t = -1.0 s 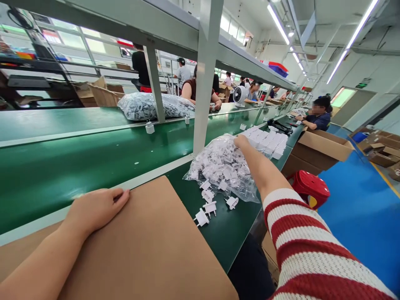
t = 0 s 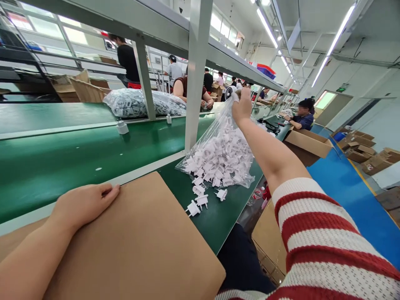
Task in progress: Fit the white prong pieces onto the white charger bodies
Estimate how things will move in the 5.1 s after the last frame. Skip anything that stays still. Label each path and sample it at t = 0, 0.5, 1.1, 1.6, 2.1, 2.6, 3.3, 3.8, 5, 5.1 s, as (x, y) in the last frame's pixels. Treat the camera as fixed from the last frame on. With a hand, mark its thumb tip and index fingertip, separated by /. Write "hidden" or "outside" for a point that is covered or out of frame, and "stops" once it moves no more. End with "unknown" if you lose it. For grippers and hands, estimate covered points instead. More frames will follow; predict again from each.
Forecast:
clear plastic bag of white prong pieces: (220, 152) (222, 154) (221, 151) (228, 148) (226, 164) (222, 169) (172, 183) stops
left hand: (120, 185)/(113, 201) (121, 187)/(112, 202) (120, 186)/(113, 200) (119, 186)/(111, 202) (119, 187)/(109, 203) (119, 186)/(109, 200) (118, 184)/(110, 197) (116, 181)/(107, 195) stops
right hand: (234, 95)/(234, 95) (238, 90)/(236, 87) (237, 91)/(236, 83) (250, 86)/(246, 81) (228, 148)/(228, 141) (222, 157)/(219, 150) (168, 219)/(150, 213) outside outside outside

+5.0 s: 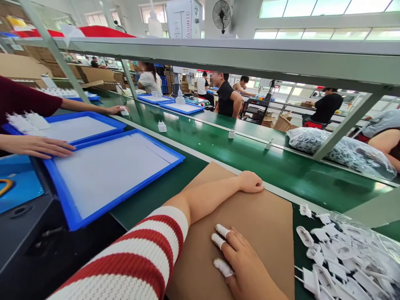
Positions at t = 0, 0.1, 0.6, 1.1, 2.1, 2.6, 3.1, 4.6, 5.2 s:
white charger body: outside outside outside outside outside outside outside hidden (248, 224)
white prong piece: hidden hidden hidden hidden (311, 214) (286, 228) (273, 227) (275, 218) (257, 222)
right hand: (221, 259)/(210, 237) (221, 258)/(209, 237) (235, 242)/(226, 228) (303, 233)/(297, 226) (315, 234)/(302, 223) (296, 230)/(283, 217) (300, 226)/(288, 213) (277, 224)/(272, 215) (259, 222)/(259, 216)

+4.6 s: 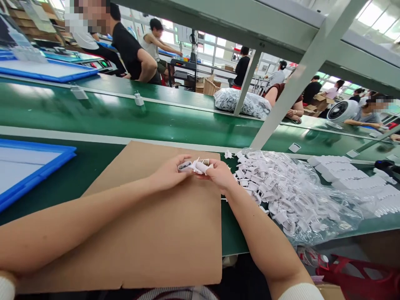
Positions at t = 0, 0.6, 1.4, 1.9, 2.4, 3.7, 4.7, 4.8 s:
white charger body: hidden (168, 177) (162, 178) (165, 179) (167, 176) (105, 134) (46, 149) (44, 148)
white prong piece: (199, 167) (182, 176) (178, 179) (179, 180) (180, 176) (104, 123) (39, 142) (36, 141)
right hand: (199, 170)/(195, 166) (184, 175)/(183, 171) (188, 178)/(183, 176) (192, 179)/(189, 181) (179, 179)/(182, 167) (206, 169)/(210, 155) (217, 168)/(221, 158) (219, 171)/(220, 163)

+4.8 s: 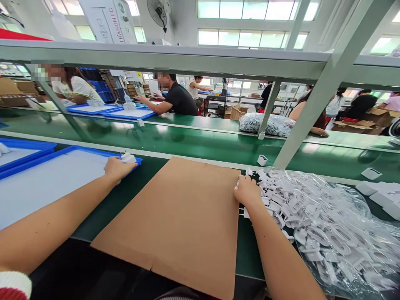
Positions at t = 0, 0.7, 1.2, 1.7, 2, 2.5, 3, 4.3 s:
white charger body: (262, 161) (262, 161) (262, 161) (238, 156) (230, 154) (210, 184) stops
white prong piece: (238, 185) (225, 184) (218, 191) (219, 193) (228, 176) (225, 174) (218, 182) (216, 185)
left hand: (136, 163)/(122, 157) (202, 197)/(206, 178) (219, 174)/(219, 169) (245, 163)/(236, 151) (234, 159)/(232, 152) (215, 195)/(215, 179) (215, 192)/(215, 190) (216, 192)/(215, 188)
right hand: (238, 187)/(240, 180) (222, 188)/(224, 178) (226, 194)/(220, 192) (226, 195)/(221, 192) (229, 180)/(226, 175) (222, 175)/(223, 172) (218, 184)/(216, 177) (221, 190)/(215, 186)

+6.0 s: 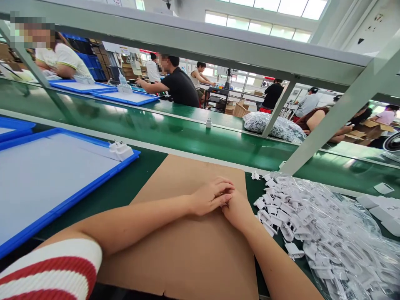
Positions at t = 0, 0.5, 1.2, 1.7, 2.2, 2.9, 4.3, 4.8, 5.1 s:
white charger body: (334, 179) (334, 179) (334, 179) (334, 179) (334, 179) (334, 179) (215, 186) (220, 195) (220, 197)
white prong piece: hidden hidden hidden (250, 180) (247, 183) (241, 189) (235, 182) (219, 188) (218, 189)
left hand: (230, 196)/(236, 190) (226, 188)/(230, 188) (225, 186)/(227, 182) (227, 190)/(229, 189) (227, 191)/(230, 191) (228, 194)/(229, 191) (226, 192)/(228, 178) (223, 195)/(220, 194) (222, 195)/(220, 194)
right hand: (223, 200)/(216, 196) (223, 202)/(220, 206) (245, 183)/(240, 187) (248, 186)/(253, 175) (254, 187)/(248, 177) (245, 193)/(240, 183) (236, 182)/(234, 179) (229, 193)/(220, 187) (227, 192)/(219, 186)

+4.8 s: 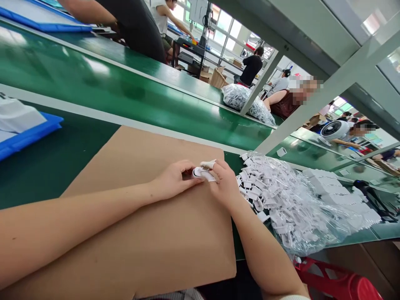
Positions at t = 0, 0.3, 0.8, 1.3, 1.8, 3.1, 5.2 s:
white charger body: (196, 173) (194, 173) (193, 173) (194, 174) (197, 174) (187, 177) outside
white prong piece: (199, 171) (198, 172) (198, 171) (198, 171) (200, 170) (192, 163) outside
left hand: (204, 179)/(199, 176) (203, 178)/(199, 176) (203, 178)/(199, 176) (204, 178)/(198, 177) (205, 178)/(199, 175) (188, 153)/(183, 170) outside
right hand: (210, 175)/(200, 169) (208, 174)/(198, 169) (210, 175)/(198, 169) (210, 174)/(197, 168) (208, 176)/(197, 167) (195, 179)/(200, 157) unknown

